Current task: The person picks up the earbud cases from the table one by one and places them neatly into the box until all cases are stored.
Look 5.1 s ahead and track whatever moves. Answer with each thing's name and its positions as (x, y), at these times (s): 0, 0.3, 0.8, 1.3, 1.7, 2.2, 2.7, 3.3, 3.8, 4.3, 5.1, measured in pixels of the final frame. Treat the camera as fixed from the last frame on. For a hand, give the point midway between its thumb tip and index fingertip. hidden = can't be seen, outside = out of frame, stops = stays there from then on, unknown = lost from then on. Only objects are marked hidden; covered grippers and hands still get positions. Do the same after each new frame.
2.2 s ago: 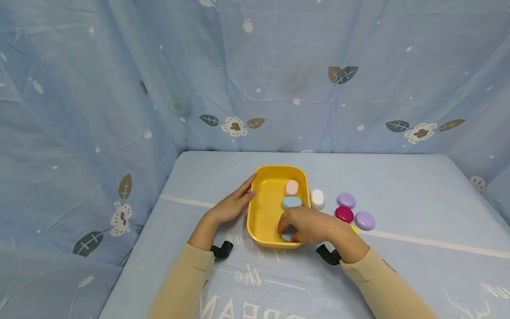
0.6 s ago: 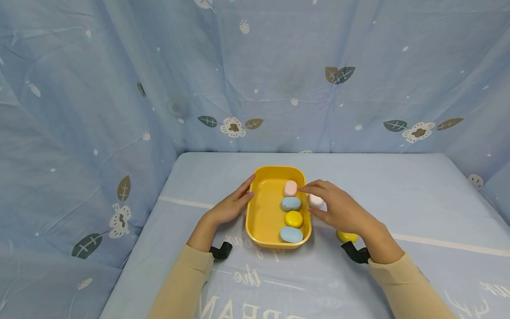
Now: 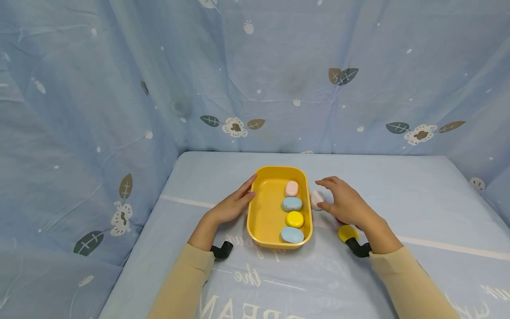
white earbud case: (317, 199) (317, 200) (317, 200) (316, 201) (318, 201) (320, 197) (317, 193) (302, 200) (287, 210) (280, 218) (274, 228)
right hand: (315, 194) (313, 199) (311, 203) (310, 204) (311, 203) (313, 198) (310, 194) (294, 200) (280, 211) (272, 220) (266, 231)

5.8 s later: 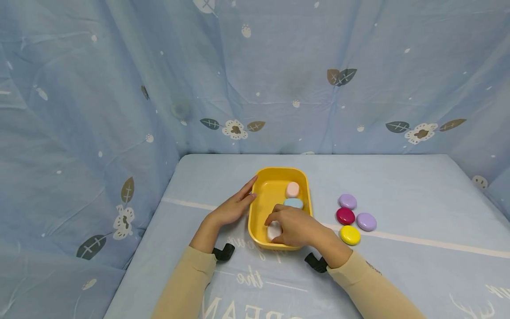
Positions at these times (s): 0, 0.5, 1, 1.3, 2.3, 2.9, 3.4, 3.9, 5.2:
round purple earbud case: (347, 201) (347, 201) (347, 201) (347, 201) (347, 201) (347, 201) (347, 201) (348, 199) (339, 193)
right hand: (266, 235) (268, 230) (276, 222) (282, 220) (312, 192) (332, 189) (339, 197) (340, 199) (330, 191)

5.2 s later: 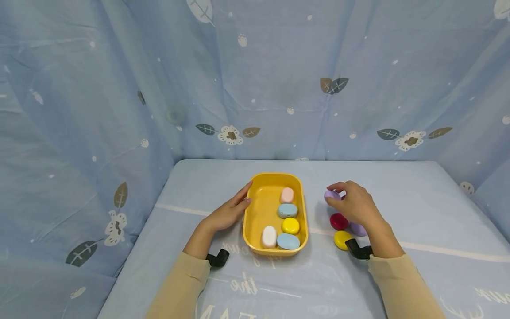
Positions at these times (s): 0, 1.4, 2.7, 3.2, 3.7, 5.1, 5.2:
round purple earbud case: (332, 197) (294, 201) (272, 214) (272, 217) stops
right hand: (324, 195) (285, 201) (263, 216) (264, 218) (265, 217) (284, 205) (289, 204)

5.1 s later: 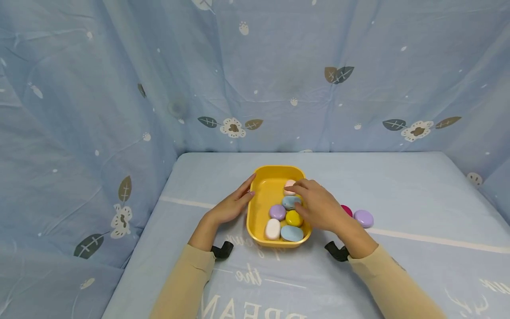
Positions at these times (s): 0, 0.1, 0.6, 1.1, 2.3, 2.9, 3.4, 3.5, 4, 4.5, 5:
round crimson earbud case: (346, 211) (346, 211) hidden hidden (342, 211) (342, 209) (338, 205) (337, 203) (322, 198) (298, 200) (280, 202)
right hand: (288, 198) (292, 197) (311, 193) (321, 196) (335, 215) (335, 212) (330, 207) (329, 206) (315, 199) (292, 201) (272, 204)

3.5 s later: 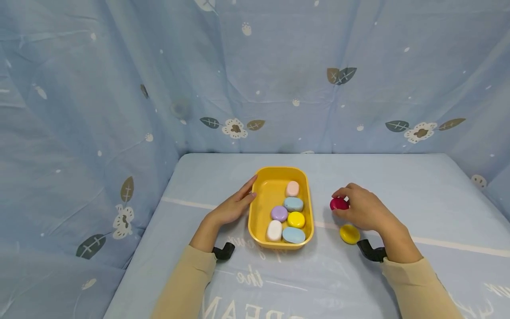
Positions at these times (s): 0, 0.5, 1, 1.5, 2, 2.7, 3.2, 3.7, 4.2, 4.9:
round crimson earbud case: (339, 205) (324, 199) (301, 201) (282, 203) (269, 208) (263, 212) stops
right hand: (332, 207) (318, 201) (294, 202) (274, 205) (263, 209) (256, 213) (256, 214) (256, 217) (257, 214) (275, 209)

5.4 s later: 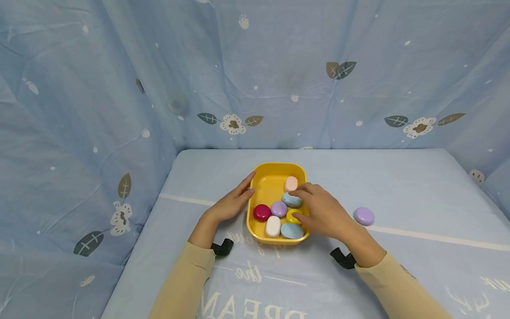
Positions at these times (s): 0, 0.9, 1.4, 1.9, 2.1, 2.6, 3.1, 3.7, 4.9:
round yellow earbud case: (348, 229) (348, 229) (347, 227) (346, 225) (345, 221) (326, 202) (299, 183) (272, 177) (263, 192)
right hand: (289, 206) (327, 219) (338, 231) (339, 228) (337, 223) (320, 206) (293, 186) (267, 178) (259, 196)

